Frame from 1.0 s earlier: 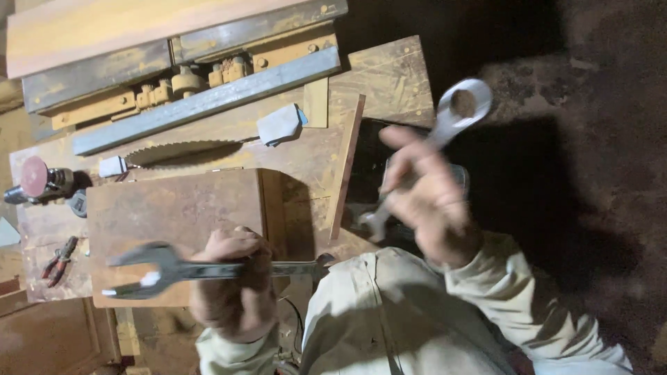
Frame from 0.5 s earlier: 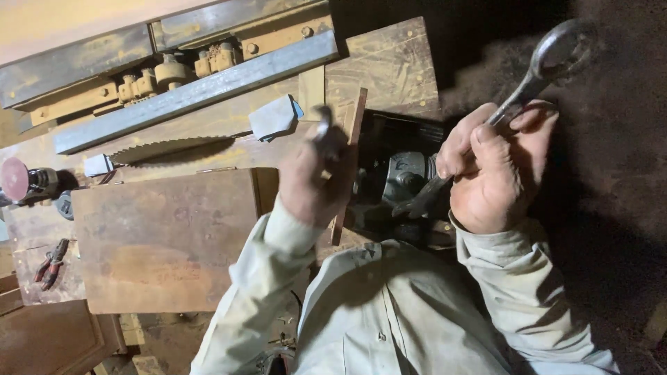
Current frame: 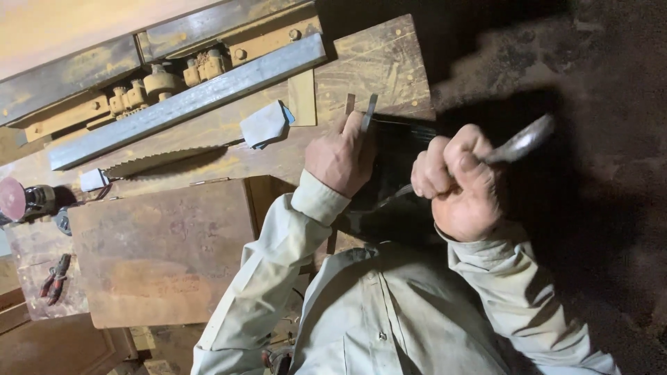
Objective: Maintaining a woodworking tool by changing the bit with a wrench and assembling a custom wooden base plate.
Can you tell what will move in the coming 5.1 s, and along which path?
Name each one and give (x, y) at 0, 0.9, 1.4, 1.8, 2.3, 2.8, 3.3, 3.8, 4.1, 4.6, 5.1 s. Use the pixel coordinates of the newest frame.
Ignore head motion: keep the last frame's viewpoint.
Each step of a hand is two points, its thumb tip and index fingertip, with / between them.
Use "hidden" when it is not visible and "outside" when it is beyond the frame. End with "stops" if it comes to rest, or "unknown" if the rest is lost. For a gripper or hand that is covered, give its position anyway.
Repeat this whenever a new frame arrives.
combination wrench with ring end: (469, 165) (406, 219) (416, 166) (415, 144) (391, 120) (399, 125) (407, 95) (412, 100) (400, 171) (370, 268) (365, 279)
double open-ended wrench: (361, 138) (362, 141) (369, 117) (349, 149) (333, 239) (340, 231) (345, 209) (329, 267) (264, 242) (336, 136) (369, 88)
left hand: (372, 139)/(364, 126) (369, 163)/(363, 125) (371, 114)/(367, 91) (365, 148)/(357, 114) (343, 226)/(347, 227) (348, 217)/(357, 206) (363, 199)/(360, 207) (347, 266)/(346, 270) (263, 226)/(281, 247) (354, 97)/(350, 120) (396, 38)/(387, 49)
right hand: (462, 158)/(459, 180) (383, 226)/(400, 225) (406, 174)/(414, 180) (400, 126)/(407, 157) (385, 82)/(399, 117) (392, 68)/(399, 112) (423, 0)/(453, 17) (436, 0)/(464, 8) (435, 122)/(427, 150) (349, 339)/(374, 321) (343, 333)/(371, 322)

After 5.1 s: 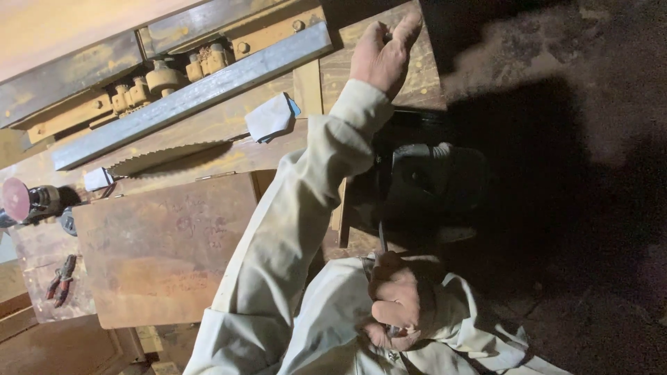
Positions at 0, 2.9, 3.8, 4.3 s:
combination wrench with ring end: (386, 269) (403, 268) (406, 230) (350, 238)
double open-ended wrench: (384, 71) (379, 57) (295, 256) (300, 341)
left hand: (414, 14)/(402, 29) (411, 28)/(398, 47) (318, 234)/(325, 224) (343, 332)/(313, 278)
right hand: (365, 325)/(394, 313) (357, 267)/(359, 285) (398, 242)/(389, 244) (295, 302)/(309, 320)

